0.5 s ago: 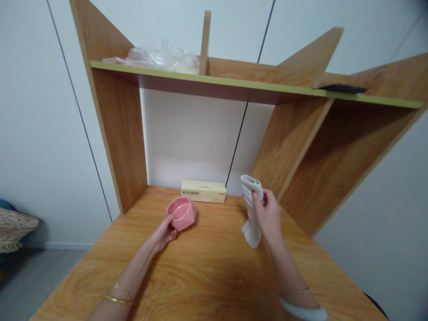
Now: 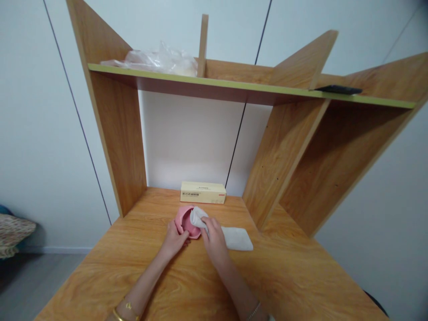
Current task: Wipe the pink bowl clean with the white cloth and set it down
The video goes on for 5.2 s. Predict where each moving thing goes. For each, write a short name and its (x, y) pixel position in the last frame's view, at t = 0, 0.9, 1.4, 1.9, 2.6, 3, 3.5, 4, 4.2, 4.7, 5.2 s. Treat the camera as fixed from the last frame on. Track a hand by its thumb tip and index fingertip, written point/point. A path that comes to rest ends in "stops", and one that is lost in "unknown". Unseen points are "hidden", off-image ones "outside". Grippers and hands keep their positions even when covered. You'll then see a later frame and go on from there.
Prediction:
pink faceted bowl: (187, 219) (198, 228) (201, 230) (205, 221) (199, 230) (199, 226) (198, 225) (199, 230) (199, 233) (202, 224) (200, 231)
right hand: (204, 229)/(199, 222) (213, 225)/(225, 212) (211, 227)/(221, 211) (215, 224)/(223, 212) (211, 226)/(222, 211) (215, 227)/(219, 215) (211, 226)/(219, 216) (208, 228)/(219, 216) (212, 226)/(221, 212) stops

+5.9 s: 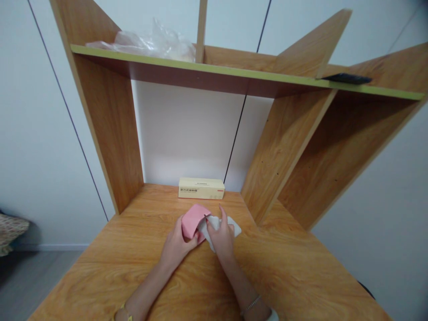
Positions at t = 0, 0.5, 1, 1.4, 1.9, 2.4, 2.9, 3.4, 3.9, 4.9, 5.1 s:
pink faceted bowl: (195, 222) (197, 227) (197, 223) (201, 229) (197, 221) (200, 226) (198, 224) (200, 224) (194, 224) (189, 220) (188, 220)
white cloth: (221, 228) (225, 226) (221, 229) (227, 225) (220, 228) (224, 227) (222, 229) (224, 228) (219, 227) (194, 279) (194, 279)
left hand: (197, 235)/(190, 219) (197, 233)/(188, 212) (195, 236)/(187, 214) (197, 241)/(193, 214) (198, 234)/(191, 217) (197, 233)/(188, 213) (199, 236)/(191, 218) (199, 235)/(190, 213) (188, 222)/(184, 219) (181, 216)/(179, 218) (181, 216)/(180, 217)
right hand: (210, 221)/(220, 208) (212, 225)/(215, 209) (211, 225)/(217, 211) (213, 225)/(218, 209) (212, 222)/(221, 208) (213, 224)/(218, 208) (214, 222)/(223, 207) (215, 225)/(221, 208) (214, 221)/(221, 208) (178, 254)/(187, 242) (195, 221)/(201, 216)

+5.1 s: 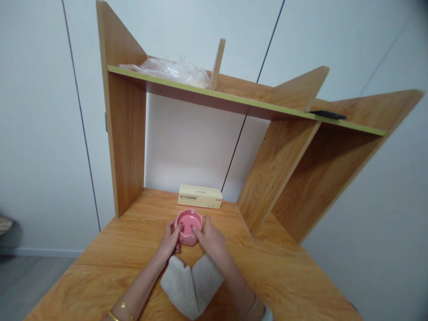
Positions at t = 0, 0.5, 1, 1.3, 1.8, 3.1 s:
pink faceted bowl: (189, 226) (216, 221) (223, 226) stops
white cloth: (193, 286) (193, 286) (193, 286) (194, 285) (218, 274) (196, 269)
left hand: (182, 222)/(179, 224) (184, 225)/(186, 230) (185, 227)/(188, 233) (185, 228)/(188, 235) (194, 233)/(196, 237) (188, 240)/(194, 241)
right hand: (195, 228)/(200, 224) (227, 222)/(225, 223) (234, 229)/(236, 231) (219, 257)/(227, 266) (254, 263)/(260, 269) (185, 277)/(189, 266)

